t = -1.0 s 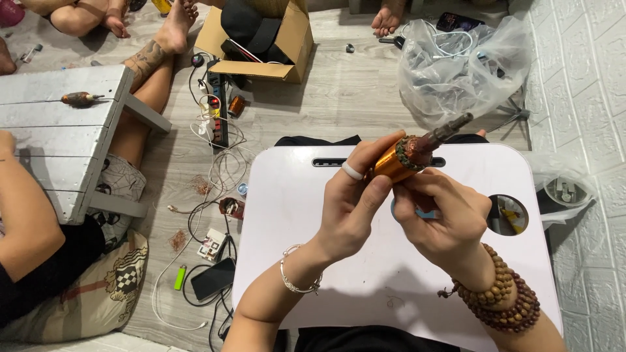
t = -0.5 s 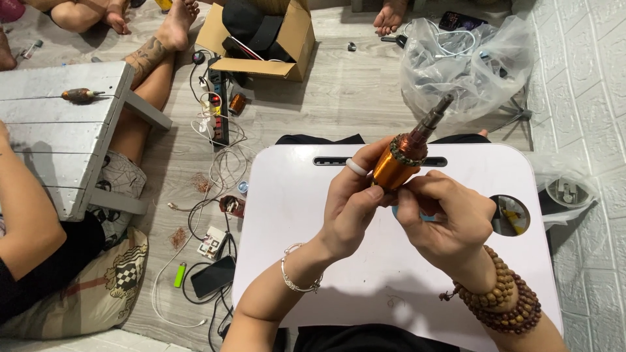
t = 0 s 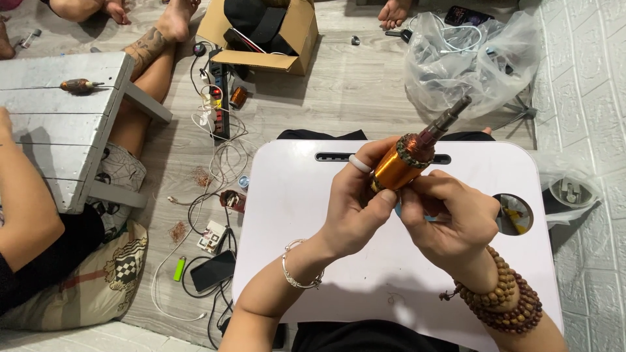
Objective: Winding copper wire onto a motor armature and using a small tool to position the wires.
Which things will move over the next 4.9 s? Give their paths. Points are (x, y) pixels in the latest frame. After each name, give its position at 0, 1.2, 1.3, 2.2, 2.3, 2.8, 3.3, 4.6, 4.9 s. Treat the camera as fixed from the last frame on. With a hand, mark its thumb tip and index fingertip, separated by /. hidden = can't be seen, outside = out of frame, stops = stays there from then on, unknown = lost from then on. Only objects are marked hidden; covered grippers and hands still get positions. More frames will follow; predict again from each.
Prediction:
left hand: (394, 191)/(405, 133) (382, 172)/(412, 142) (391, 178)/(410, 143) (401, 179)/(411, 146) (398, 171)/(406, 129) (380, 171)/(410, 141) (374, 159)/(409, 141) (384, 171)/(405, 133) (382, 170)/(399, 132)

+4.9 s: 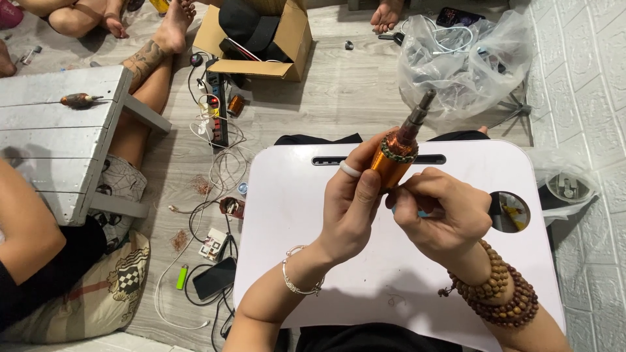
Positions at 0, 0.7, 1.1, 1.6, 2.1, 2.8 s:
left hand: (371, 172)/(386, 135) (383, 179)/(390, 136) (365, 168)/(391, 134) (378, 196)/(391, 143) (380, 202)/(388, 146) (376, 177)/(397, 134)
right hand: (393, 184)/(399, 194) (391, 180)/(398, 192) (388, 180)/(395, 185) (387, 186)/(396, 192) (387, 199)/(398, 187) (390, 184)/(400, 192)

